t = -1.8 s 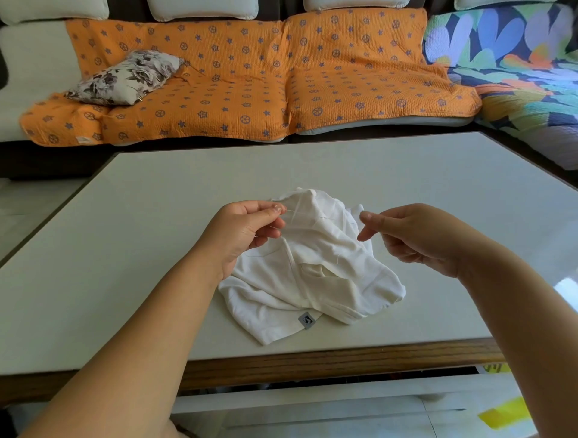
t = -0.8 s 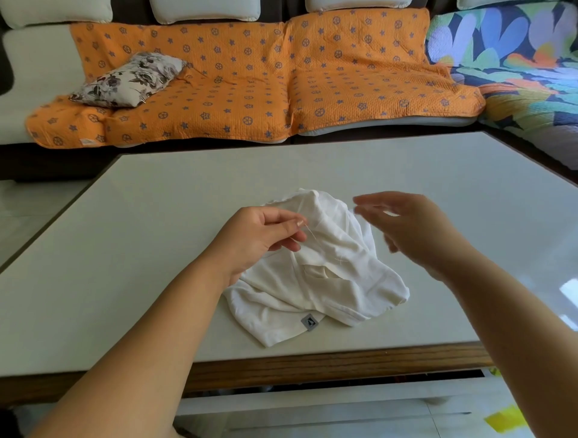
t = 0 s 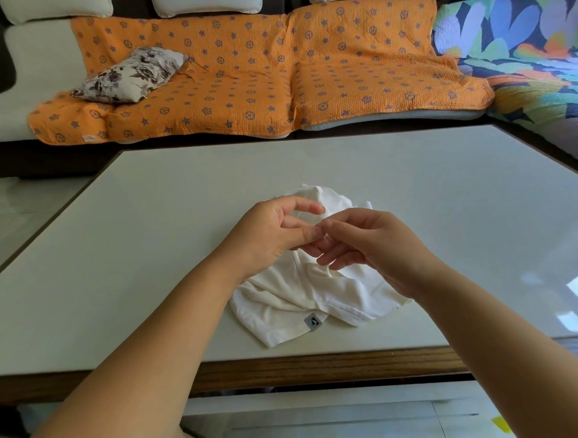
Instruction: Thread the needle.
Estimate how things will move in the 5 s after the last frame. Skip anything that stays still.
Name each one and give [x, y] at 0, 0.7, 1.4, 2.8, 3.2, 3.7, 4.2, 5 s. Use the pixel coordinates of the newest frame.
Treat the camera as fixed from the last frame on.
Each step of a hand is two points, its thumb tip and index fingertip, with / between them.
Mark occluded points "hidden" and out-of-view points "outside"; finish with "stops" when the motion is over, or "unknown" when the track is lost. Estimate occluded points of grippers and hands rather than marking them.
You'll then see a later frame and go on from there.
sewing needle: [322, 231] [321, 233] [287, 213] [265, 225] [266, 225] [267, 225] [267, 225] [300, 223]
white thread: [323, 228] [325, 229] [315, 221] [314, 238] [318, 237] [322, 237] [325, 239] [304, 216]
left hand: [324, 229]/[325, 211] [317, 236]/[324, 228] [286, 212]/[291, 214] [269, 203]/[273, 203] [270, 203]/[276, 203] [271, 204]/[276, 204] [271, 205]/[275, 206] [302, 215]/[308, 214]
right hand: [325, 224]/[318, 236] [330, 222]/[327, 237] [343, 228]/[332, 245] [360, 263]/[363, 272] [366, 265]/[369, 275] [374, 266]/[377, 274] [382, 270]/[383, 278] [308, 216]/[300, 221]

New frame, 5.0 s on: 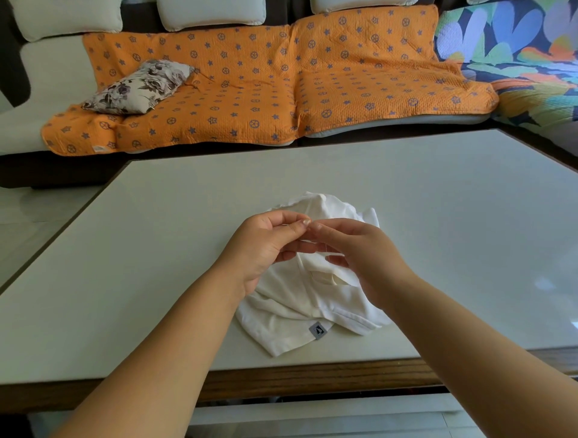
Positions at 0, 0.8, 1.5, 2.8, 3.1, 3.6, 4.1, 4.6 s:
sewing needle: [303, 231] [316, 235] [317, 236] [310, 227] [309, 228] [318, 236] [321, 248] [314, 232]
white thread: [308, 224] [318, 231] [317, 230] [315, 226] [312, 228] [319, 232] [333, 226] [345, 215]
left hand: [306, 223]/[312, 222] [312, 231]/[318, 234] [319, 234]/[323, 230] [311, 225]/[312, 224] [309, 227]/[312, 225] [320, 235]/[322, 237] [321, 246]/[322, 246] [315, 233]/[317, 230]
right hand: [312, 225]/[303, 229] [324, 229]/[319, 233] [320, 222]/[318, 233] [330, 222]/[317, 229] [315, 226]/[316, 235] [321, 226]/[322, 236] [345, 202]/[332, 213] [394, 184]/[391, 171]

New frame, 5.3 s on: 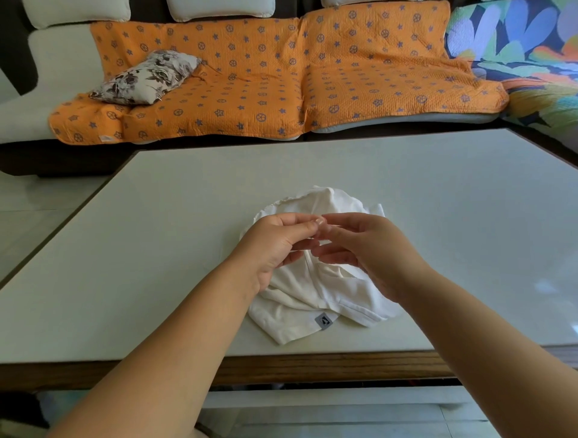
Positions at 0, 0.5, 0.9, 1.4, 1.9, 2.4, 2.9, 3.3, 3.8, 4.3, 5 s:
sewing needle: [319, 226] [322, 224] [327, 220] [331, 222] [333, 224] [331, 228] [327, 244] [333, 248] [338, 239] [337, 225] [333, 224]
white thread: [321, 224] [324, 219] [328, 215] [329, 219] [332, 220] [330, 224] [329, 225] [326, 226] [315, 210] [336, 220] [336, 219]
left hand: [322, 223]/[326, 222] [323, 222]/[327, 219] [328, 218]/[330, 212] [337, 228]/[330, 212] [334, 224]/[336, 223] [327, 224]/[332, 226] [326, 221]/[330, 225] [325, 220]/[330, 222] [295, 201]/[292, 193] [340, 223]/[343, 223] [332, 223]/[338, 220]
right hand: [323, 225]/[317, 223] [327, 222]/[323, 219] [331, 220]/[322, 221] [334, 215]/[329, 225] [337, 212]/[334, 225] [337, 213]/[334, 227] [333, 222]/[334, 237] [329, 226]/[334, 244] [340, 221]/[339, 231] [340, 213]/[335, 221] [342, 218]/[337, 225]

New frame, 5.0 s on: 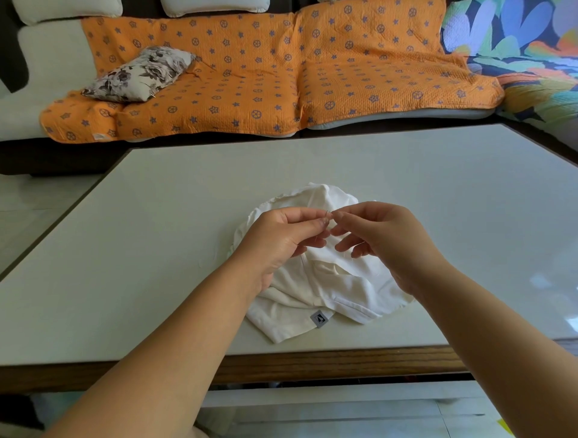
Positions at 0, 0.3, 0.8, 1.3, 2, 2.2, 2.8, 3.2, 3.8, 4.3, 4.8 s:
sewing needle: [328, 221] [329, 221] [330, 223] [327, 229] [326, 228] [317, 217] [287, 208] [278, 201] [266, 196] [263, 195] [313, 214]
white thread: [331, 216] [330, 218] [334, 217] [327, 226] [336, 216] [335, 209] [317, 202] [319, 211] [316, 216] [318, 224] [317, 218]
left hand: [327, 220]/[333, 217] [328, 220]/[333, 219] [328, 226]/[329, 223] [329, 231]/[336, 228] [325, 227]/[327, 225] [316, 215]/[316, 216] [291, 192]/[282, 191] [281, 184]/[277, 184] [267, 174]/[264, 177] [265, 173]/[261, 177] [314, 211]/[316, 210]
right hand: [337, 215]/[331, 222] [336, 217]/[334, 225] [368, 178]/[335, 212] [325, 225]/[326, 225] [348, 200]/[343, 212] [354, 201]/[350, 213] [347, 215]/[344, 226] [349, 225]/[345, 236] [361, 238]/[358, 256] [375, 262]/[373, 278] [347, 199]/[343, 210]

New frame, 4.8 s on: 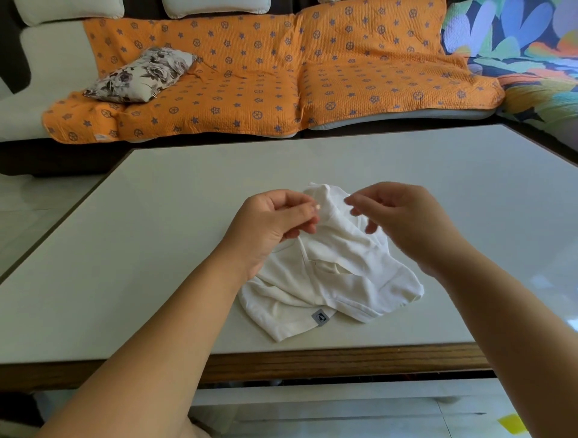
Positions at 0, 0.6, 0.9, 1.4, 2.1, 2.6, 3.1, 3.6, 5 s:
sewing needle: [315, 213] [331, 231] [329, 234] [346, 202] [399, 151] [409, 150] [432, 152] [419, 173] [437, 186]
white thread: [319, 217] [332, 236] [336, 247] [342, 230] [357, 196] [360, 197] [365, 197] [351, 209] [339, 218]
left hand: [316, 210]/[318, 209] [336, 233]/[328, 208] [340, 249]/[333, 216] [339, 239]/[337, 225] [330, 228]/[332, 227] [326, 229]/[329, 229] [323, 229]/[325, 229] [309, 226]/[310, 227] [286, 225]/[289, 228]
right hand: [349, 199]/[345, 209] [336, 234]/[329, 240] [339, 250]/[337, 254] [344, 217]/[342, 219] [385, 163]/[388, 164] [403, 162]/[402, 163] [419, 164]/[414, 160] [408, 187]/[404, 186] [423, 199]/[416, 194]

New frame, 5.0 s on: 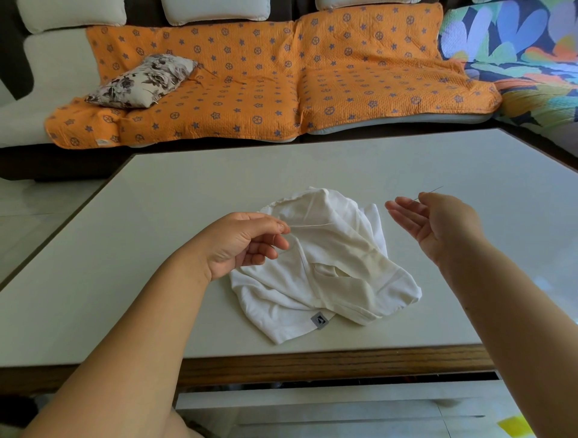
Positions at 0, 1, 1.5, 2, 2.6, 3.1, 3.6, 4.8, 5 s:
sewing needle: [433, 191] [304, 238] [311, 238] [326, 220] [329, 218] [334, 215] [332, 214] [335, 216] [339, 214]
white thread: [337, 222] [303, 237] [307, 236] [328, 226] [329, 223] [332, 220] stops
left hand: [284, 230]/[288, 232] [293, 232]/[301, 236] [297, 220]/[296, 211] [330, 229]/[328, 227] [328, 224]/[333, 228] [323, 229]/[329, 233] [332, 219]/[337, 226] [324, 225]/[333, 229] [323, 228]/[332, 230]
right hand: [420, 203]/[412, 198] [310, 238]/[305, 245] [316, 237]/[311, 247] [330, 220]/[321, 224] [333, 219]/[324, 219] [340, 215]/[333, 218] [337, 214]/[329, 217] [344, 217]/[338, 222] [352, 212]/[346, 216]

